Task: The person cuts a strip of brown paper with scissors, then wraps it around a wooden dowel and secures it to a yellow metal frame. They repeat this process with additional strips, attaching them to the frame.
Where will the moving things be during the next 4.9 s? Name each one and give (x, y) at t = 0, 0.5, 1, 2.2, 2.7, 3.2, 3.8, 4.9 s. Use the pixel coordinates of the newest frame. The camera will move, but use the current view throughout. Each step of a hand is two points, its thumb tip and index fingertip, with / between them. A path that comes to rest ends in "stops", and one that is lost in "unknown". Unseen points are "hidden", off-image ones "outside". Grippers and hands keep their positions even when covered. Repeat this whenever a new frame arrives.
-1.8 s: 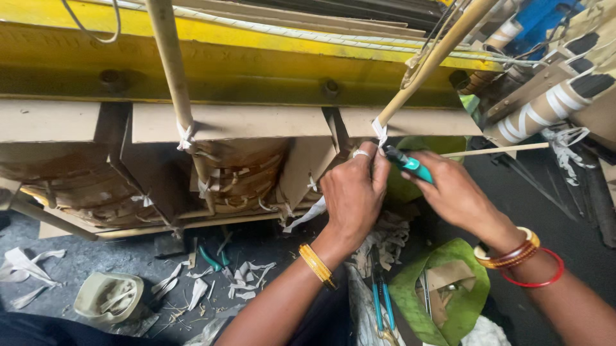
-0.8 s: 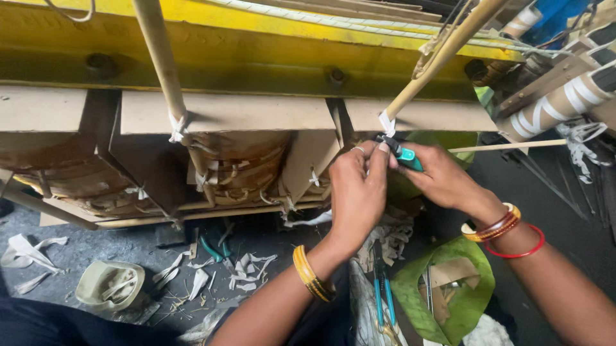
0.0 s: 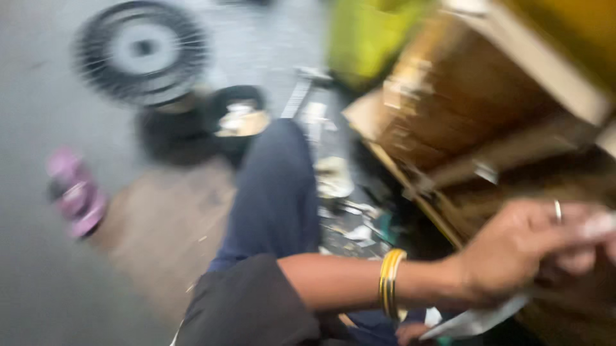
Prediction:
teal-handled cutters: (509, 309) (351, 236) (247, 139) (244, 134) stops
white cloth tape strip: (476, 319) (293, 244) (236, 125) (229, 134) stops
teal-handled pliers: (517, 256) (517, 256) (517, 256) (404, 242) (387, 275) (403, 268) (422, 266) (422, 266)
green cut-open jerry can with paper tubes: (373, 38) (373, 38) (373, 38) (373, 38) (373, 38) (373, 38) outside outside
left hand: (594, 218)/(601, 258) (299, 245)/(311, 229) (223, 123)/(224, 122) (283, 180)/(290, 165) (283, 187)/(290, 172) (277, 186)/(284, 168) (343, 32)/(356, 1) (345, 60)/(344, 50)
right hand: (455, 287)/(463, 268) (316, 243)/(319, 223) (239, 126)/(237, 125) (407, 250)/(415, 239) (399, 270)/(402, 267) (421, 272)/(420, 266) (423, 258)/(426, 250) (408, 20)/(409, 15)

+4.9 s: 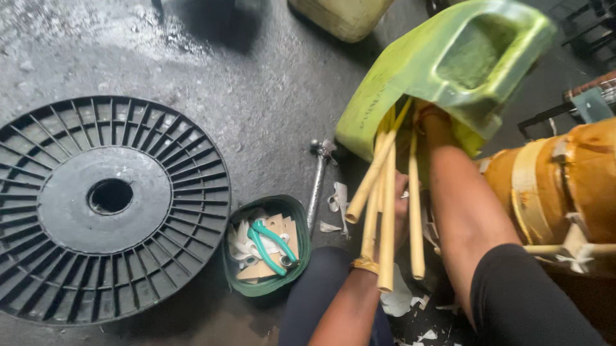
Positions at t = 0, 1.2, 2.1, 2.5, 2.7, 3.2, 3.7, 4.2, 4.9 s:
green cut-open jerry can with paper tubes: (438, 86) (417, 95) hidden hidden hidden hidden hidden hidden hidden
brown paper sheet: hidden (510, 210) outside outside outside outside outside outside outside
left hand: (416, 191)/(415, 181) (407, 215)/(412, 187) outside outside outside outside outside outside outside
right hand: (426, 98)/(423, 89) (511, 237)/(554, 206) outside outside outside outside outside outside outside

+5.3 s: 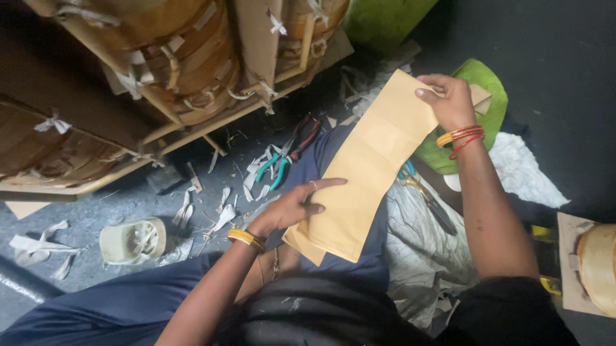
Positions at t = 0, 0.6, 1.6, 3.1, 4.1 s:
brown paper sheet: (368, 168) (364, 169) (327, 190) (357, 191) (357, 169)
left hand: (324, 213)/(346, 182) (322, 219)/(340, 177) (255, 195)/(283, 169) (345, 132)/(351, 108) (352, 119)/(355, 81)
right hand: (418, 93)/(419, 80) (405, 98)/(407, 80) (411, 160)/(407, 151) (356, 281)/(358, 277) (371, 195)/(395, 172)

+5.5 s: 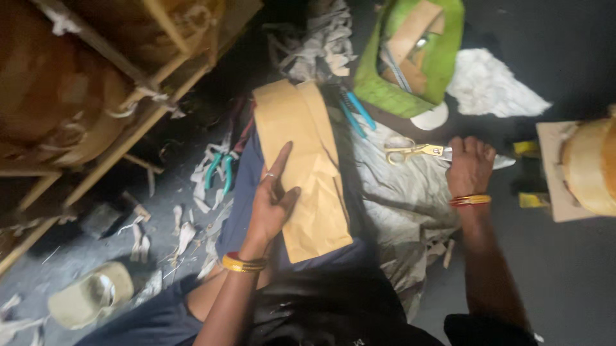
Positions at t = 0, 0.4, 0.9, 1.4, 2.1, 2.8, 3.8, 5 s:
brown paper sheet: (303, 171) (313, 173) (306, 176) (304, 173) (283, 157) (293, 165) (291, 149) (289, 146)
large brass-handled scissors: (433, 151) (408, 185) (391, 188) (391, 188) (399, 181) (403, 181) (382, 257) (354, 237)
left hand: (299, 193)/(289, 143) (306, 195)/(295, 145) (304, 203)/(287, 150) (300, 195)/(283, 148) (277, 176)/(256, 132) (287, 174)/(274, 138) (300, 176)/(269, 115) (300, 189)/(273, 127)
right hand: (455, 161)/(452, 149) (414, 168)/(406, 148) (329, 174)/(332, 149) (321, 179)/(327, 153) (403, 208)/(408, 205) (396, 214)/(407, 204) (406, 297)/(408, 304) (364, 268)/(370, 283)

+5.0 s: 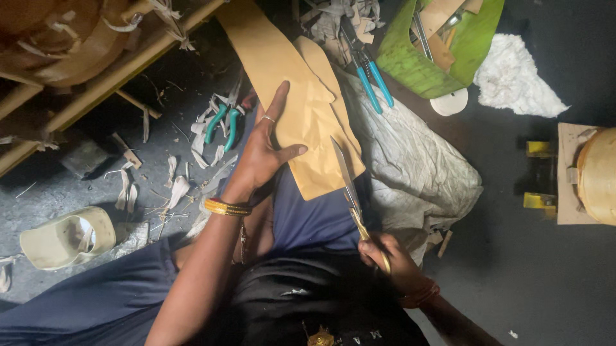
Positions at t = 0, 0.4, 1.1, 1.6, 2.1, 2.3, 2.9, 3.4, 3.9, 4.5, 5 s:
brown paper sheet: (300, 106) (302, 107) (308, 121) (313, 126) (314, 132) (317, 134) (316, 132) (324, 139) (322, 137) (323, 138) (327, 136)
large brass-handled scissors: (355, 210) (353, 206) (355, 201) (355, 201) (356, 197) (357, 193) (358, 184) (359, 175) (358, 174) (354, 173) (357, 167)
left hand: (306, 154)/(285, 82) (308, 158)/(289, 84) (315, 171)/(298, 94) (318, 177)/(305, 102) (326, 186)/(311, 113) (328, 190)/(313, 118) (333, 200)/(322, 128) (337, 206)/(327, 135) (337, 207)/(328, 138) (336, 191)/(326, 130) (329, 122)/(322, 75)
right hand: (362, 242)/(366, 257) (357, 243)/(364, 258) (358, 234)/(360, 248) (355, 233)/(358, 246) (355, 229)/(355, 242) (356, 226)/(354, 239) (355, 223)/(353, 230) (351, 212)/(353, 227) (360, 206)/(360, 224) (350, 207)/(365, 225) (354, 201)/(363, 220)

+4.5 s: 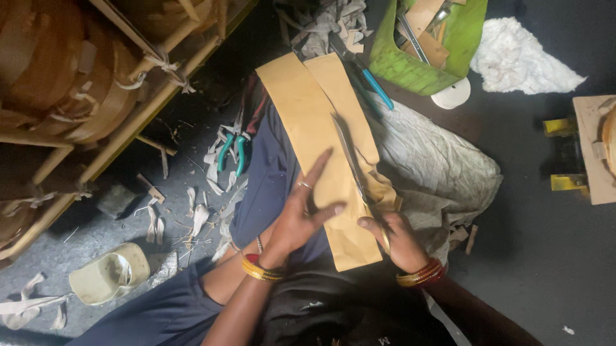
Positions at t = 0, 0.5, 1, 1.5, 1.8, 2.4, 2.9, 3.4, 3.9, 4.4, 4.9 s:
brown paper sheet: (322, 157) (327, 154) (329, 158) (332, 163) (332, 167) (331, 173) (332, 172) (337, 172) (325, 172) (162, 187) (236, 199)
large brass-handled scissors: (360, 185) (361, 180) (358, 176) (357, 169) (357, 167) (355, 162) (355, 155) (353, 141) (378, 114) (396, 151) hidden
left hand: (342, 206)/(324, 149) (326, 141)/(314, 98) (326, 144)/(312, 100) (330, 152)/(316, 109) (335, 161)/(321, 119) (338, 170)/(324, 129) (342, 173)/(328, 133) (348, 186)/(336, 143) (333, 185)/(317, 141) (185, 221)/(112, 167) (228, 222)/(251, 168)
right hand: (361, 219)/(380, 235) (364, 213)/(377, 231) (359, 210)/(374, 228) (357, 205)/(368, 222) (358, 197)/(369, 216) (357, 196)/(366, 211) (355, 186)/(357, 195) (357, 168)/(367, 188) (372, 153)/(371, 160) (400, 150)/(402, 143) (314, 150)/(312, 126)

